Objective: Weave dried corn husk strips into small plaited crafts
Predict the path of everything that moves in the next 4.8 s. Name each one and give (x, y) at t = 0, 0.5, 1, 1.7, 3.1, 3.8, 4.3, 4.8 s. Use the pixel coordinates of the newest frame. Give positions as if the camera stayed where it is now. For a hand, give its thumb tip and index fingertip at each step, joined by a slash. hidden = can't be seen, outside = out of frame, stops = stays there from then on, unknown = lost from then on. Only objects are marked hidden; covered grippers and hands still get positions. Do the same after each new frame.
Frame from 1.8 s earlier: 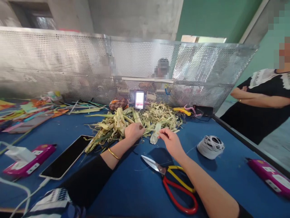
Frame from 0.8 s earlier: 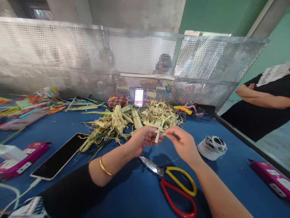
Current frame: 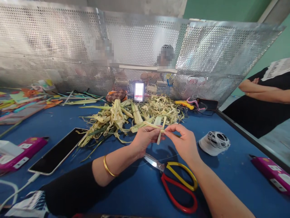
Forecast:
cross-shaped woven corn husk craft: (161, 130) (163, 131) (159, 131) (164, 135) (163, 135) (161, 134) (160, 133) (161, 139)
thin white thread: hidden hidden hidden hidden (179, 158) (168, 159) (161, 159) hidden
left hand: (164, 129)/(164, 130) (166, 133)/(167, 131) (163, 128)/(164, 131) (164, 135)/(165, 139) (168, 136)/(165, 134) (168, 137)/(164, 134) unknown
right hand: (166, 130)/(166, 134) (167, 131)/(167, 133) (162, 137)/(156, 137) (164, 133)/(167, 132) (166, 132)/(168, 127) (166, 133)/(164, 136) (165, 130)/(167, 142) (165, 132)/(166, 138)

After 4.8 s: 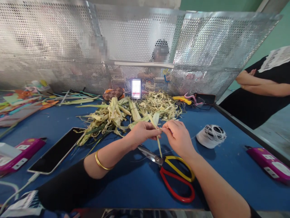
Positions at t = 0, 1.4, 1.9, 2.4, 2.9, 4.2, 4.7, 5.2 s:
cross-shaped woven corn husk craft: (158, 134) (148, 164) (145, 152) (144, 146) (148, 156) (146, 156) (148, 131) (154, 133)
scissors with red and yellow handles: (162, 163) (216, 195) (217, 173) (207, 173) (197, 168) (195, 162) (197, 153) (192, 149)
thin white thread: hidden (172, 153) (167, 152) (164, 154) (166, 152) (164, 152) (149, 156) (147, 153)
left hand: (164, 132)/(161, 137) (156, 166)/(155, 167) (151, 148)/(150, 151) (147, 142)/(149, 144) (152, 154)/(154, 155) (153, 153)/(153, 155) (151, 126)/(153, 127) (161, 132)/(159, 134)
right hand: (163, 128)/(163, 133) (217, 210)/(205, 188) (225, 176)/(217, 170) (212, 180)/(210, 179) (194, 164)/(198, 171) (189, 166)/(198, 167) (199, 158)/(199, 149) (160, 130)/(158, 126)

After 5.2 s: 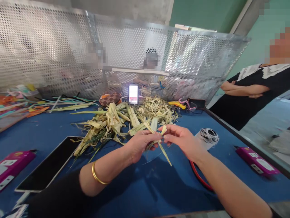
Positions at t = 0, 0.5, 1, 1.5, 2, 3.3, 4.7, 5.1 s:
cross-shaped woven corn husk craft: (157, 139) (158, 135) (154, 135) (155, 137) (158, 142) (162, 152) (158, 142) (161, 142)
thin white thread: (152, 159) (153, 157) (151, 160) (151, 160) (161, 141) (165, 147) (160, 138) (162, 138)
left hand: (164, 137)/(161, 139) (162, 138)/(162, 142) (158, 132)/(155, 134) (158, 133)/(155, 136) (163, 138)/(162, 140) (170, 151)/(166, 156) (161, 141)/(161, 144) (165, 142)/(162, 144)
right hand: (163, 136)/(160, 131) (162, 132)/(165, 138) (161, 153)/(161, 156) (161, 154)/(161, 156) (162, 138)/(165, 141) (164, 141)/(165, 147) (163, 136)/(160, 140) (163, 135)/(162, 140)

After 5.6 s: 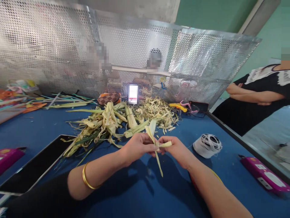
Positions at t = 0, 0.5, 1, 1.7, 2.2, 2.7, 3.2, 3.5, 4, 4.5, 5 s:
cross-shaped woven corn husk craft: (156, 146) (153, 147) (154, 140) (154, 142) (152, 144) (154, 139) (154, 143) (159, 157) (153, 162) (153, 162) (154, 160)
thin white thread: (158, 147) (155, 144) (156, 141) (156, 142) (155, 144) (156, 140) (158, 139) (155, 147) (150, 158) (152, 154) (155, 153)
left hand: (163, 150)/(161, 148) (156, 149)/(155, 148) (158, 141)/(155, 139) (160, 143)/(156, 141) (154, 149)/(153, 150) (157, 141)/(155, 138) (151, 146)/(151, 148) (150, 157)/(151, 156) (145, 162)/(147, 156) (151, 151)/(148, 156) (156, 149)/(154, 152)
right hand: (157, 145)/(159, 149) (158, 143)/(156, 147) (156, 142)/(158, 147) (156, 144)/(156, 149) (159, 143)/(157, 149) (157, 141)/(157, 146) (161, 140)/(160, 145) (158, 147)/(156, 151) (157, 153)/(153, 158) (157, 156)/(155, 161) (156, 153)/(156, 158)

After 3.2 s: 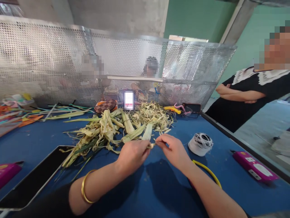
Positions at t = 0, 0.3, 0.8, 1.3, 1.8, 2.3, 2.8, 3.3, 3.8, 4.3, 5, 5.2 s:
cross-shaped woven corn husk craft: (151, 146) (156, 159) (151, 165) (151, 165) (152, 163) (153, 164) (153, 164) (153, 166) (154, 163) (154, 161) (152, 162) (151, 162)
thin white thread: (154, 142) (152, 150) (148, 161) (150, 157) (153, 155) (152, 156) (154, 154) (153, 154) (153, 152) stops
left hand: (148, 149)/(148, 151) (148, 160)/(149, 159) (144, 166)/(145, 160) (148, 154)/(145, 159) (153, 152)/(152, 155) (154, 160)/(155, 159) (155, 156)/(153, 157) (154, 153)/(152, 155) (155, 151)/(150, 152) (153, 149)/(150, 151) (154, 151)/(151, 151) (154, 152)/(152, 151)
right hand: (157, 142)/(156, 147) (155, 149)/(153, 154) (154, 156)/(151, 161) (155, 158)/(153, 163) (153, 156)/(154, 160) (155, 155)/(154, 156) (157, 154)/(151, 152) (153, 157)/(152, 157) (154, 151)/(153, 153) (155, 148)/(154, 152) (155, 154)/(155, 158) (155, 158)/(155, 163)

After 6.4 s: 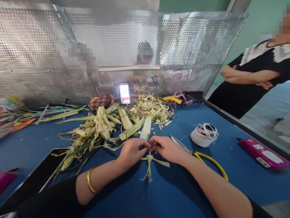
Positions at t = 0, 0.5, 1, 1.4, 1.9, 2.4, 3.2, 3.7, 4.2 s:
cross-shaped woven corn husk craft: (150, 159) (150, 157) (150, 156) (149, 154) (146, 153) (147, 155) (147, 159) stops
thin white thread: (150, 148) (150, 148) (150, 148) (152, 152) (146, 146) (148, 147) (148, 148) (149, 147) (152, 143)
left hand: (146, 149)/(150, 150) (149, 151)/(150, 154) (148, 148)/(150, 152) (140, 148)/(140, 151) (144, 145)/(140, 147) (149, 144)/(145, 146) (150, 150)/(149, 153) (151, 155)/(151, 155) (153, 150)/(150, 153)
right hand: (155, 148)/(149, 149) (152, 149)/(148, 149) (152, 148)/(152, 149) (164, 155)/(164, 156) (148, 145)/(151, 149) (148, 148)/(152, 151) (148, 146)/(150, 147) (147, 143)/(151, 147) (155, 136)/(155, 138)

